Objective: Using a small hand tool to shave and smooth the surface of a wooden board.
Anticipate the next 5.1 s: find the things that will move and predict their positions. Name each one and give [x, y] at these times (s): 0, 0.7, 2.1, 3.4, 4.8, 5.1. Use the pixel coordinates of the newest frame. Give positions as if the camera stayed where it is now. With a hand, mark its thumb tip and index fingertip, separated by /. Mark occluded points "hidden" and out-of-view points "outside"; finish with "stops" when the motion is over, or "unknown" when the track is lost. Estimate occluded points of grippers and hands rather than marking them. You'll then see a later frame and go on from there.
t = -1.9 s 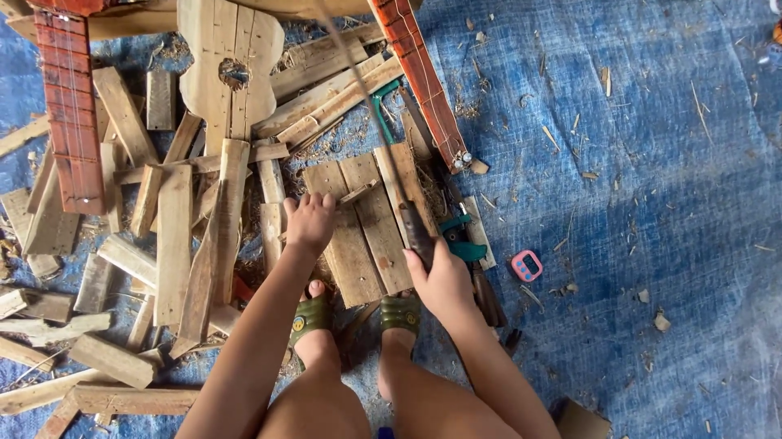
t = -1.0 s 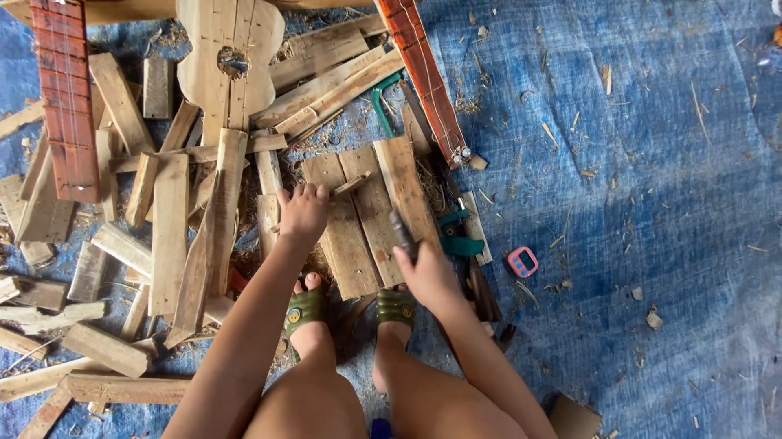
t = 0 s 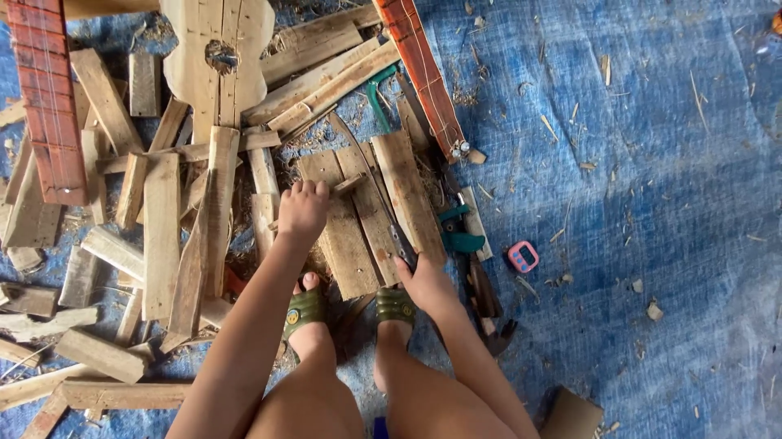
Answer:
long hooked machete: [392, 223] [390, 224] [413, 192] [391, 227] [392, 226] [399, 197]
right hand: [397, 261]/[415, 269] [395, 259]/[410, 271] [417, 252]/[435, 245] [398, 263]/[411, 275] [404, 268]/[412, 285] [406, 256]/[419, 267]

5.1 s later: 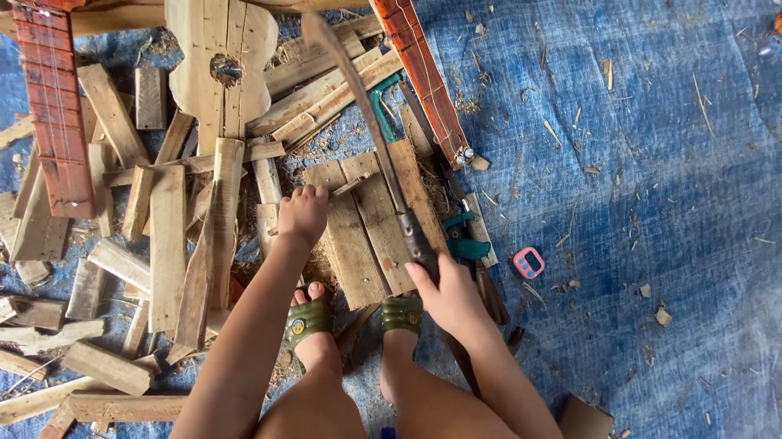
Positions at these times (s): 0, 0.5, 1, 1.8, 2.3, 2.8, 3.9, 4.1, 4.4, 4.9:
long hooked machete: [402, 205] [389, 224] [393, 223] [426, 203] [386, 242] [389, 247] [395, 244] [393, 243] [410, 227] [396, 240]
right hand: [409, 264]/[422, 275] [399, 260]/[416, 278] [401, 261]/[421, 255] [418, 268]/[436, 257] [396, 281]/[407, 299] [397, 275]/[416, 288] [404, 278]/[407, 298] [403, 280]/[405, 298] [423, 280]/[427, 276] [408, 270]/[424, 276]

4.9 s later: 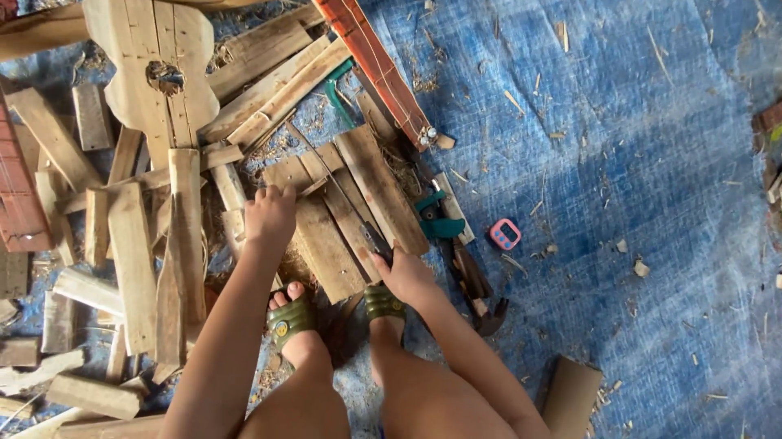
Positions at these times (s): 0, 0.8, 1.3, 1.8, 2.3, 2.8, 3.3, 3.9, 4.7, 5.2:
long hooked machete: [363, 223] [365, 217] [367, 202] [359, 216] [357, 224] [354, 175] [360, 214] [358, 217] [360, 212] [367, 187]
right hand: [377, 251]/[397, 255] [384, 249]/[390, 263] [373, 250]/[396, 246] [374, 256]/[391, 264] [370, 260]/[383, 277] [370, 236]/[387, 238] [376, 250]/[390, 264] [371, 249]/[392, 247] [373, 245]/[387, 260] [369, 242]/[392, 233]

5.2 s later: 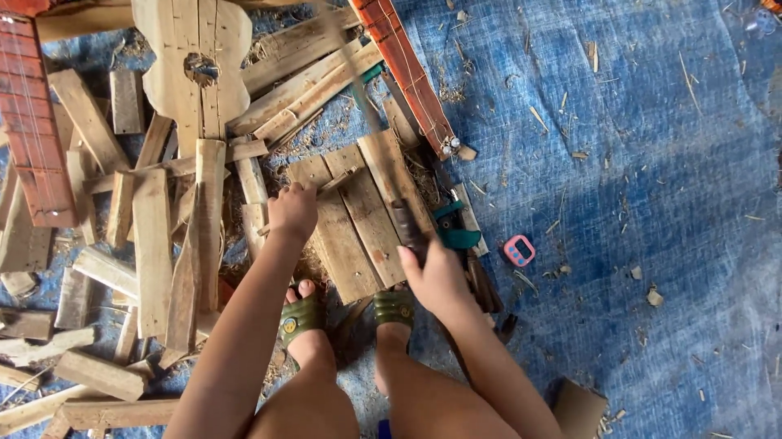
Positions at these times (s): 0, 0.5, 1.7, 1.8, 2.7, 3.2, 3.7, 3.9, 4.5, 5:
long hooked machete: [396, 195] [379, 226] [412, 230] [412, 229] [408, 233] [401, 232] [393, 225] [400, 223] [402, 226] [364, 237]
short flat wooden slat: [316, 191] [313, 193] [303, 216] [318, 215] [322, 223] stops
long tapered wooden piece: [182, 290] [182, 290] [182, 290] [182, 290] [199, 254] [164, 247] [263, 225] [299, 191] [293, 141] [287, 146]
left hand: [308, 199]/[310, 193] [312, 198]/[308, 192] [315, 227]/[293, 199] [316, 229]/[314, 198] [199, 325]/[148, 308] [147, 332]/[146, 321] [268, 286]/[263, 233] [312, 250]/[298, 198] [302, 156]/[274, 138] [314, 147]/[285, 143]
right hand: [394, 250]/[417, 243] [392, 260]/[396, 282] [417, 270]/[414, 288] [418, 273]/[420, 286] [408, 273]/[421, 273] [399, 273]/[414, 278] [398, 263]/[410, 266] [398, 262]/[408, 265] [407, 257]/[405, 280] [379, 270]/[375, 296]

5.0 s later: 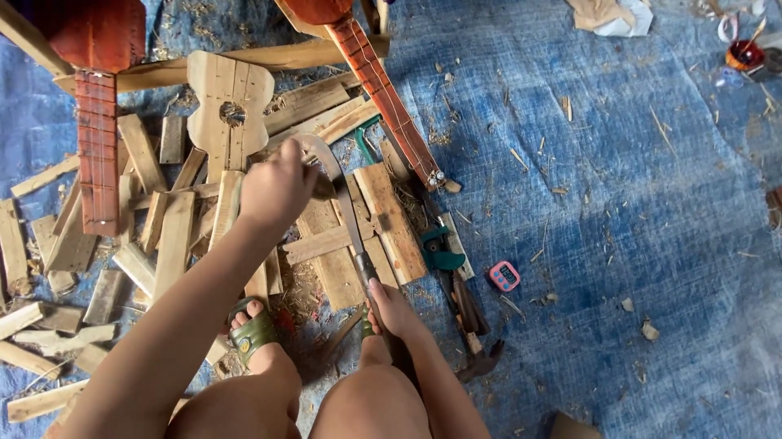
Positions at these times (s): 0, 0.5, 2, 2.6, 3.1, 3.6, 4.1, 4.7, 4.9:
long tapered wooden piece: [305, 178] [289, 181] [292, 177] [296, 183] [296, 183] [297, 187] [300, 191] [313, 193] [315, 191]
left hand: [314, 167]/[291, 162] [290, 167]/[266, 168] [292, 156]/[279, 167] [291, 165]/[286, 174] [292, 164]/[270, 176] [301, 174]/[270, 176] [302, 178]/[276, 178] [307, 189]/[302, 180] [310, 190]/[306, 184]
right hand: [370, 280]/[367, 306] [363, 282]/[363, 303] [363, 290]/[365, 308] [365, 286]/[365, 309] [366, 292]/[369, 311] [372, 291]/[379, 298] [375, 291]/[379, 311] stops

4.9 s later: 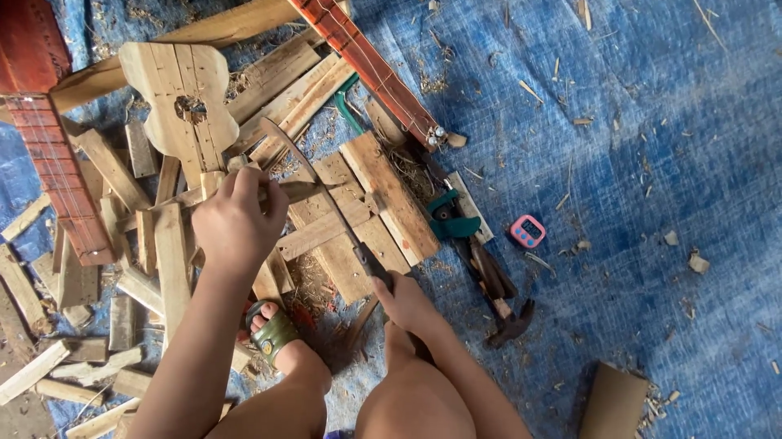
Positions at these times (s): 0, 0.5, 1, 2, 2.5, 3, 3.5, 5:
long tapered wooden piece: [269, 193] [270, 190] [264, 192] [249, 188] [193, 185] [239, 200] [243, 202] [272, 187]
left hand: [271, 186]/[263, 182] [260, 180]/[246, 184] [261, 185]/[249, 189] [234, 166]/[217, 177] [147, 164]/[129, 174] [244, 190]/[232, 185] [232, 187]/[224, 196] [269, 174]/[260, 182]
right hand: [377, 277]/[382, 287] [377, 273]/[382, 289] [374, 272]/[382, 287] [383, 275]/[397, 289] [382, 282]/[388, 303] [373, 293]/[378, 307] [376, 283]/[378, 302] [376, 275]/[379, 292]

